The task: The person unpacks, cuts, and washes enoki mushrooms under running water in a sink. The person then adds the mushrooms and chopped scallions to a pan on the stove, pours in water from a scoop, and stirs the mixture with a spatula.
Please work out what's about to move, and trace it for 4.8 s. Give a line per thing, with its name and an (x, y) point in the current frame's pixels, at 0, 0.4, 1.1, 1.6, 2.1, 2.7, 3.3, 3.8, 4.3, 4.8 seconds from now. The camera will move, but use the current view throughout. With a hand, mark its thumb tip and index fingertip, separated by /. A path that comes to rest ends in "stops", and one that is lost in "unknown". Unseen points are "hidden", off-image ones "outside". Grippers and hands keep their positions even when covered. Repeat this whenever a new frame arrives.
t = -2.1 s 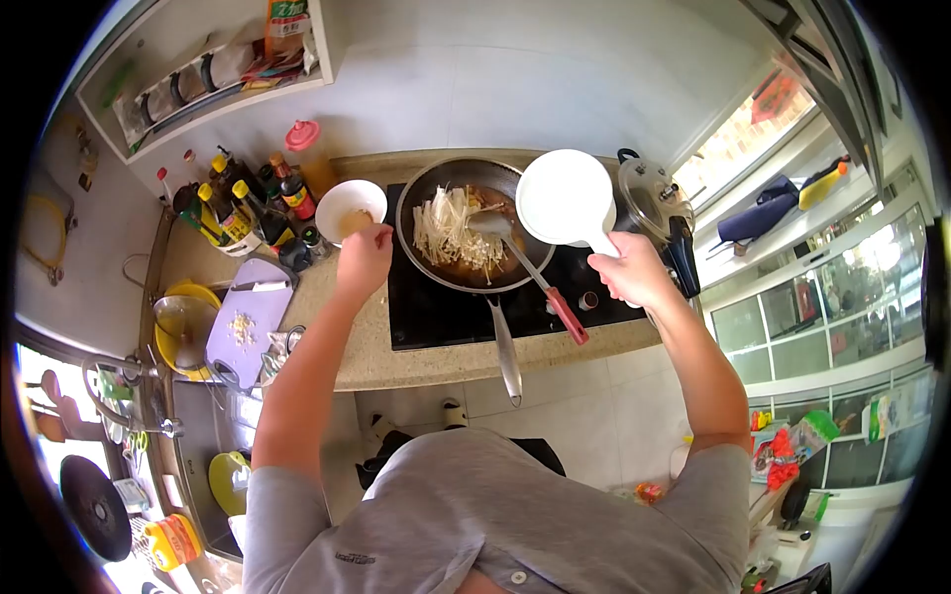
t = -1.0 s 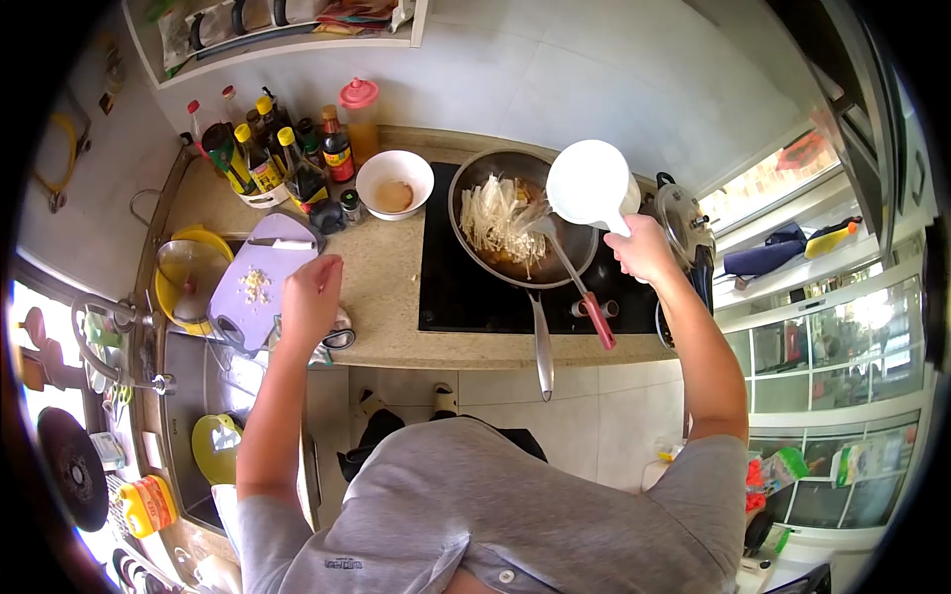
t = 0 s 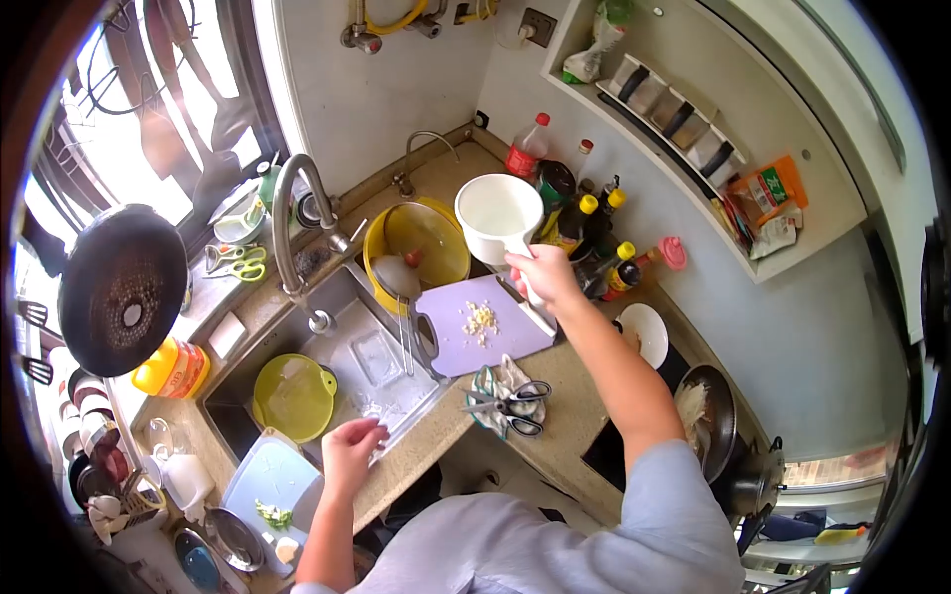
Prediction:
white plastic water scoop: (499, 220) (486, 193) (496, 202) stops
metal spatula with red handle: hidden hidden (697, 476) (704, 467) (707, 488) (707, 471) (707, 466) (711, 465) (724, 457) (731, 474)
left hand: (380, 430)/(378, 424) (360, 431)/(362, 433) (696, 411)/(699, 406) (706, 418)/(696, 413) (606, 439)/(599, 438) (584, 434)/(576, 434) (565, 434)/(559, 434) (550, 429)/(545, 428) (540, 428)/(533, 427) (539, 431)/(530, 430)
right hand: (508, 257)/(511, 266) (481, 212)/(481, 220) (691, 529)/(704, 520) (709, 511)/(717, 494) (712, 532)/(721, 518) (710, 514)/(719, 500) (710, 501)/(715, 490) (713, 504)/(721, 490) (734, 492)/(737, 480) (748, 503)/(746, 495)

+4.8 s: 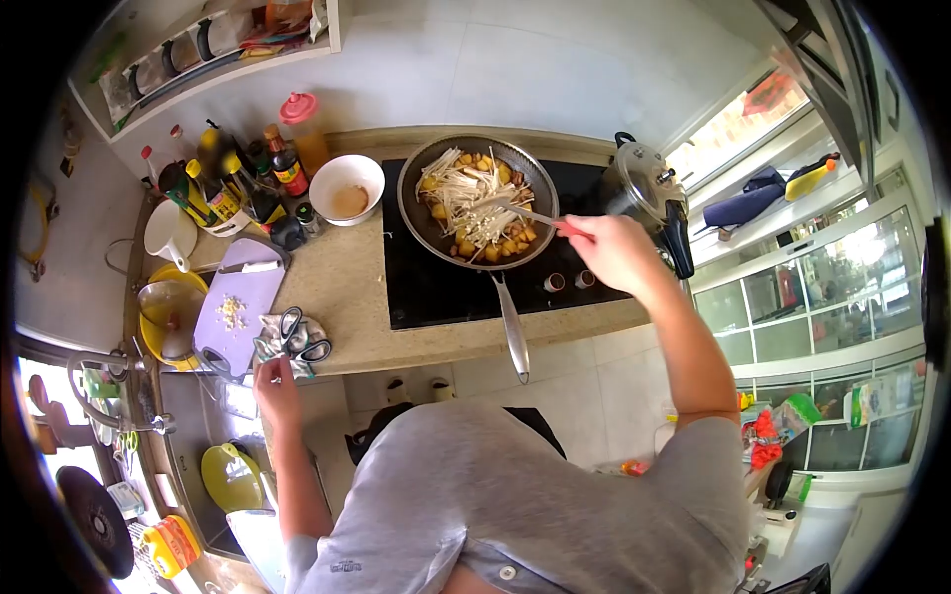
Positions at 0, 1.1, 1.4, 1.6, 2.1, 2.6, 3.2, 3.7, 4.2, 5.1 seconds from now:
white plastic water scoop: (169, 233) (169, 233) (168, 231) (169, 229) (156, 237) (173, 248) (172, 254) (254, 230) (403, 181) (430, 149)
metal spatula with red handle: (535, 217) (526, 228) (515, 239) (528, 227) (525, 219) (545, 251) (561, 223) (551, 224) (532, 253) (552, 216)
left hand: (284, 358)/(282, 363) (215, 321)/(210, 320) (192, 252)/(198, 261) (178, 234)/(181, 239) (164, 245)/(168, 249) (169, 260)/(174, 265) (168, 283)/(178, 285) (258, 299)/(263, 299) (394, 249)/(385, 254) (419, 202)/(402, 207)
right hand: (574, 234)/(565, 225) (567, 261)/(559, 241) (554, 279)/(548, 258) (565, 270)/(563, 246) (553, 256)/(559, 234) (594, 281)/(584, 270) (606, 239)/(598, 237) (603, 262)/(591, 264) (578, 282)/(559, 290) (578, 255)/(568, 249)

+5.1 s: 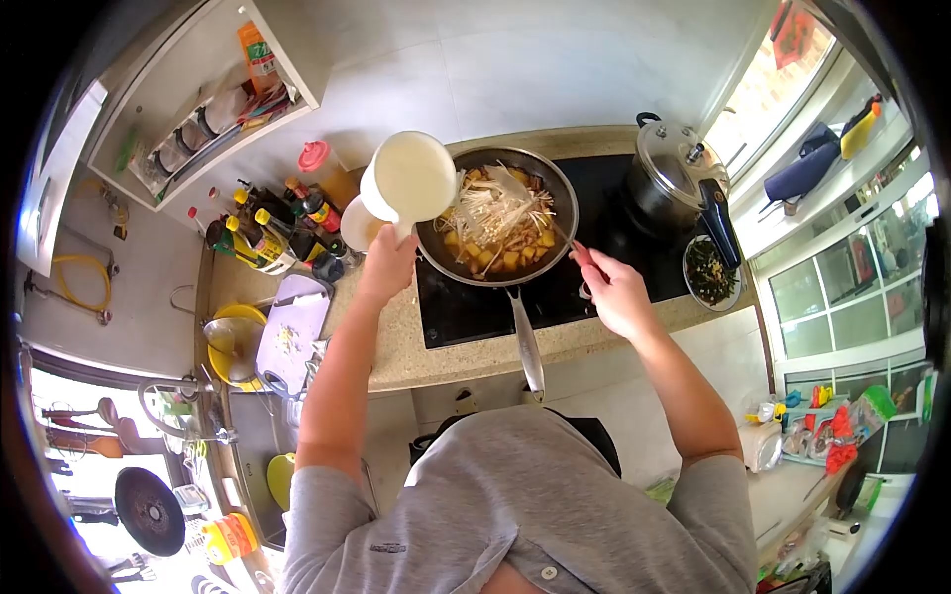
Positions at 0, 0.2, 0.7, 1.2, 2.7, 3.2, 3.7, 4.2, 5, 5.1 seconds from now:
white plastic water scoop: (409, 181) (370, 195) (238, 320) (216, 281) (223, 271) stops
metal spatula with red handle: (551, 224) (532, 221) (462, 261) (452, 252) (487, 203) (535, 207) (515, 211) (465, 268) (450, 248) (460, 253)
left hand: (412, 233)/(399, 239) (379, 243)/(377, 257) (255, 349)/(261, 351) (221, 289)/(224, 292) (274, 368)/(272, 368) (319, 408)/(316, 408) (329, 411)/(328, 412) (329, 392)/(328, 392) (338, 402)/(334, 403) (334, 400)/(331, 400)
right hand: (583, 263)/(576, 256) (568, 265)/(566, 241) (539, 294)/(531, 268) (523, 295)/(520, 271) (565, 225)/(558, 212) (596, 199)/(602, 199) (573, 221)/(584, 242) (560, 297)/(529, 274) (548, 272)/(510, 252) (551, 275)/(514, 259)

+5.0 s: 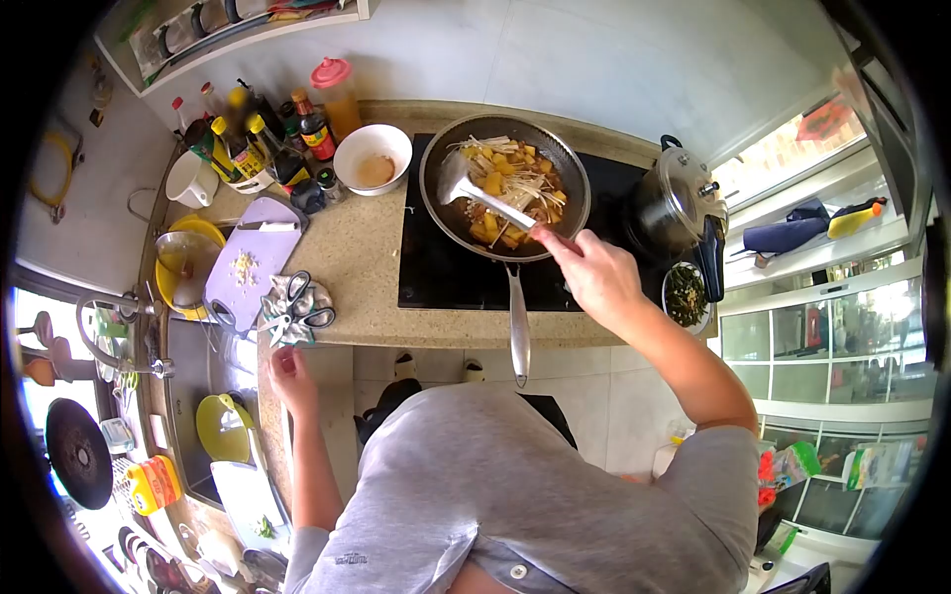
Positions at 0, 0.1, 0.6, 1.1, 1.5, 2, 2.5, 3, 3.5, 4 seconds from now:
metal spatula with red handle: (505, 209) (512, 218) (534, 187) (542, 223) (590, 191) (579, 198) (562, 202) (585, 232) stops
left hand: (295, 350)/(290, 350) (293, 347)/(288, 346) (289, 341)/(284, 341) (279, 360)/(275, 359) (282, 370)/(278, 372) (291, 401)/(283, 401) (295, 523)/(295, 524) (270, 535)/(243, 526) stops
right hand: (571, 260)/(543, 230) (573, 263)/(544, 237) (569, 217)/(564, 200) (589, 227)/(586, 228) (640, 189)/(628, 186) (618, 213)/(609, 200) (613, 253)/(611, 232) (275, 470)/(254, 466) (244, 467)/(237, 469) (263, 488)/(283, 486)

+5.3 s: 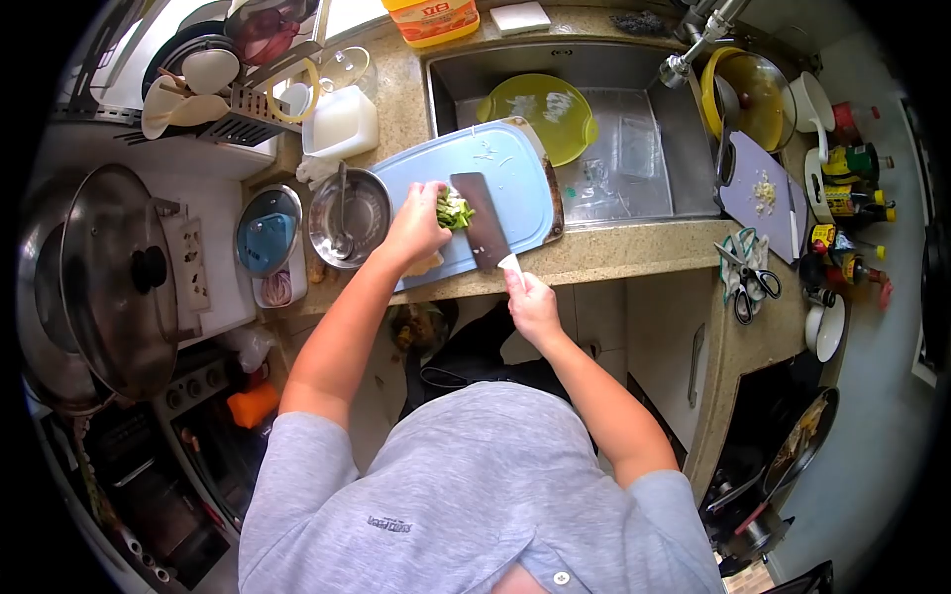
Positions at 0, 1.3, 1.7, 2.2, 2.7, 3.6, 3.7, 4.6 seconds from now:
cleaver with white handle: (484, 227) (671, 296) (799, 495) (787, 516) (644, 316) (505, 208) stops
chopped scallions: (452, 211) hidden hidden (794, 448) stops
left hand: (445, 230)/(440, 187) (703, 245)/(690, 237) (826, 467)/(829, 453) (836, 436)/(828, 427) (540, 238)/(531, 239) (467, 188)/(464, 182) (557, 225)/(561, 215) (426, 274)/(428, 239)
right hand: (509, 271)/(512, 294) (661, 350)/(636, 365) (771, 506)/(755, 503) (760, 528)/(746, 524) (643, 350)/(646, 338) (644, 359)/(662, 342) (655, 364)/(661, 349) (813, 471)/(824, 484)

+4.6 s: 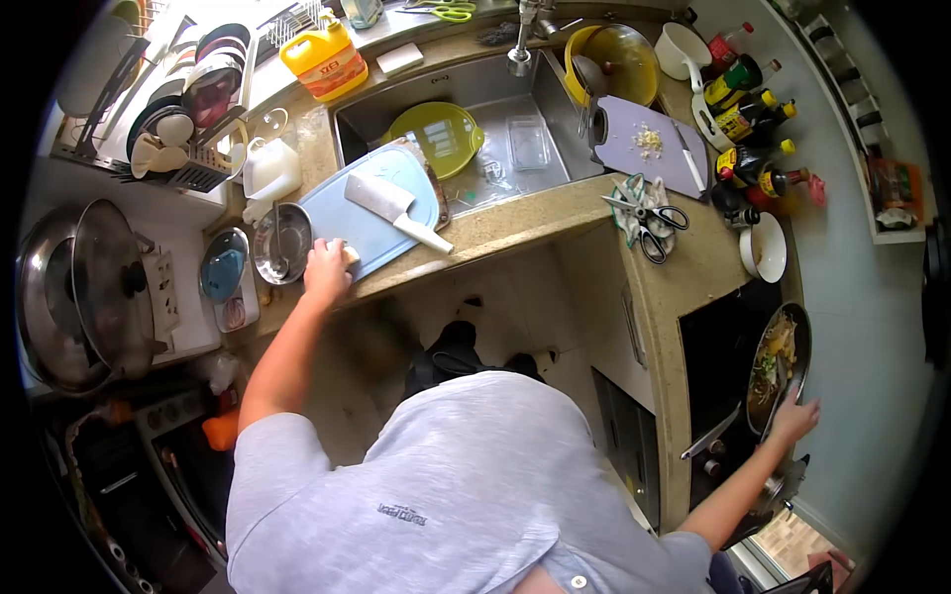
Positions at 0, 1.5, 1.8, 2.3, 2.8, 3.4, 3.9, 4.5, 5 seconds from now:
metal spatula with red handle: (776, 404) (762, 408) (765, 398) (752, 431) (775, 398) (775, 388) (752, 409) (771, 391) (782, 438)
left hand: (344, 276)/(341, 247) (583, 298)/(576, 295) (639, 340)/(633, 338) (651, 314)/(642, 315) (688, 284)/(680, 285) (695, 292)/(686, 293) (691, 300)/(683, 300) (693, 301)/(684, 303) (685, 291)/(677, 294)
right hand: (799, 388)/(819, 398) (748, 456)/(762, 454) (760, 455)/(773, 446) (754, 479)/(769, 469) (781, 441)/(797, 431) (776, 419)/(789, 413) (754, 451)/(768, 443) (777, 453)/(793, 439) (808, 476)/(810, 469)

